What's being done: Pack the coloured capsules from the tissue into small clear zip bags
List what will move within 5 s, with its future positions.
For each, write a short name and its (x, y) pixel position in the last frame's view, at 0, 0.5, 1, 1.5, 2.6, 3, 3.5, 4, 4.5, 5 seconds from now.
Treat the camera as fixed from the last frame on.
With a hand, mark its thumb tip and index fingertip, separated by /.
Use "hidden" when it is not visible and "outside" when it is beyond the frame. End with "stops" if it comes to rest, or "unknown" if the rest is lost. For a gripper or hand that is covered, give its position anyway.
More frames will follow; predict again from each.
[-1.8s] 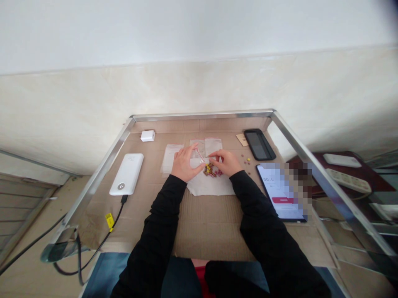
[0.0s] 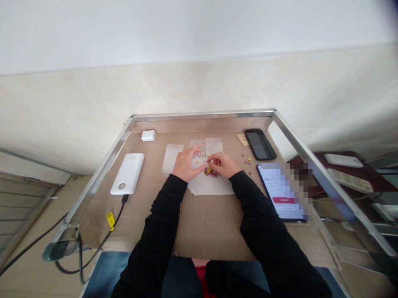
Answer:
left hand: (205, 167)/(201, 146) (205, 166)/(202, 146) (206, 167)/(203, 147) (209, 169)/(206, 148) (208, 165)/(200, 143) (210, 170)/(205, 146) (211, 171)/(205, 146) (211, 170)/(206, 146) (211, 168)/(205, 145) (200, 152)/(199, 152)
right hand: (210, 164)/(209, 163) (209, 168)/(210, 168) (210, 166)/(212, 167) (210, 159)/(210, 160) (215, 164)/(216, 162) (215, 164)/(218, 164) (212, 160)/(215, 159) (210, 162)/(212, 161) (208, 164)/(209, 165) (215, 154)/(213, 153)

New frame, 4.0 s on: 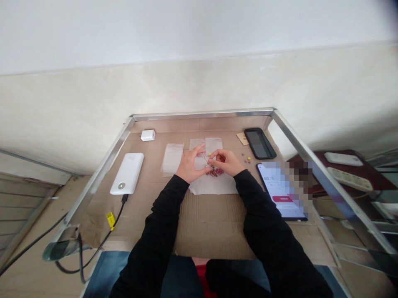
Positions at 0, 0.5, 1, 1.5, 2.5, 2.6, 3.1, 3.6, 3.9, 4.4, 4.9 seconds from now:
small clear zip bag: (201, 161) (201, 162) (205, 163) (204, 165) (206, 166) (206, 167) (205, 167) (206, 169) (207, 170) (205, 169) (202, 163)
left hand: (211, 170)/(205, 145) (210, 167)/(204, 145) (200, 152)/(198, 151) (199, 152)/(198, 156) (199, 151)/(200, 157) (201, 152)/(201, 158) (203, 153)/(202, 160) (209, 158)/(208, 163) (208, 157)/(209, 165) (208, 157)/(208, 164) (198, 150)/(199, 157)
right hand: (209, 161)/(211, 160) (207, 163)/(208, 165) (214, 153)/(212, 152) (214, 153)/(212, 150) (214, 153)/(211, 149) (214, 154)/(211, 150) (211, 156)/(208, 152) (209, 158)/(204, 155) (209, 157)/(205, 152) (207, 157)/(204, 151) (204, 166)/(203, 147)

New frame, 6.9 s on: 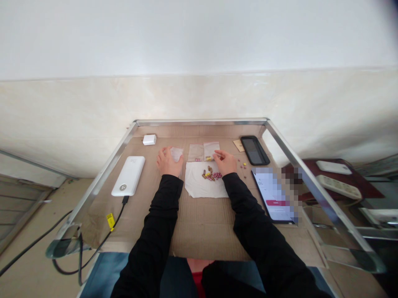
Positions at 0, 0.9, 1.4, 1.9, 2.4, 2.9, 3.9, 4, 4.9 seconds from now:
small clear zip bag: (176, 156) (198, 163) (205, 168) (204, 166) (202, 166) (205, 168) stops
left hand: (181, 156)/(172, 148) (204, 169)/(202, 154) (213, 177)/(208, 159) (212, 174)/(205, 157) (210, 172)/(205, 159) (211, 177)/(207, 158) (213, 177)/(208, 158) stops
right hand: (215, 155)/(215, 152) (207, 160)/(208, 159) (209, 163)/(213, 166) (209, 160)/(211, 164) (211, 162)/(211, 165) (219, 174)/(219, 172) (218, 168)/(218, 169) (216, 168)/(217, 168) (210, 170)/(208, 168)

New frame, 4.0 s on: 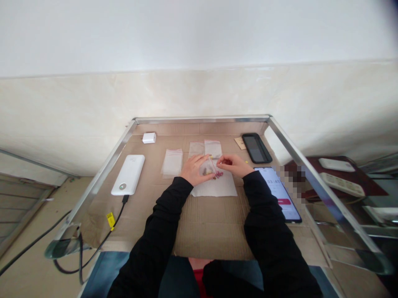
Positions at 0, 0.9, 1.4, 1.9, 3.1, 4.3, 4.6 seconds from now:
right hand: (218, 166)/(219, 166) (211, 168)/(209, 166) (219, 170)/(218, 167) (222, 174)/(222, 173) (222, 172)/(221, 171) (222, 177)/(223, 174) (220, 177)/(221, 175)

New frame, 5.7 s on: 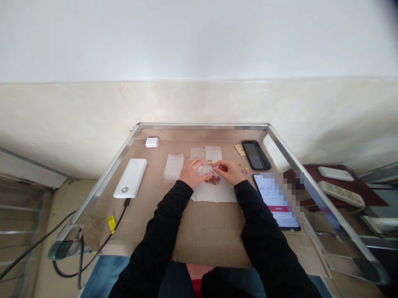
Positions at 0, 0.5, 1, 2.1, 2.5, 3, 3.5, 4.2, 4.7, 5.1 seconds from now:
small clear zip bag: (205, 170) (201, 168) (203, 169) (203, 168) (204, 168) (205, 174) (206, 177) stops
left hand: (213, 175)/(207, 160) (209, 169)/(202, 158) (211, 172)/(205, 159) (211, 172)/(205, 156) (207, 165)/(202, 161) (202, 159)/(203, 169) (202, 162)/(202, 172) (206, 167)/(206, 176) (210, 169)/(207, 178) (209, 168)/(208, 180)
right hand: (213, 169)/(212, 168) (213, 174)/(213, 173) (214, 169)/(216, 169) (211, 168)/(213, 170) (214, 165)/(213, 161) (213, 166)/(210, 162) (212, 168)/(209, 162) (211, 170)/(206, 163) stops

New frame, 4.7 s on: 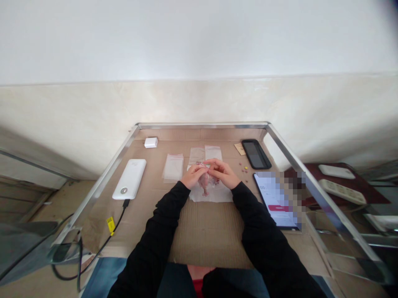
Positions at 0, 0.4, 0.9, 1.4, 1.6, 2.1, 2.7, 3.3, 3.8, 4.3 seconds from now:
small clear zip bag: (205, 180) (205, 180) (201, 170) (197, 152) stops
small clear zip bag: (173, 167) (173, 167) (173, 167) (173, 167) (173, 167) (173, 167) (173, 167) (173, 167) (178, 160) (187, 160)
left hand: (209, 168)/(207, 178) (208, 168)/(208, 179) (202, 159)/(202, 164) (193, 160)/(193, 156) (194, 160)/(193, 153) (197, 162)/(193, 152) (196, 161)/(193, 151) (192, 160)/(191, 152) (184, 162)/(175, 151) (193, 165)/(188, 148)
right hand: (209, 170)/(203, 163) (210, 169)/(204, 162) (211, 170)/(209, 156) (216, 161)/(216, 155) (215, 162)/(214, 157) stops

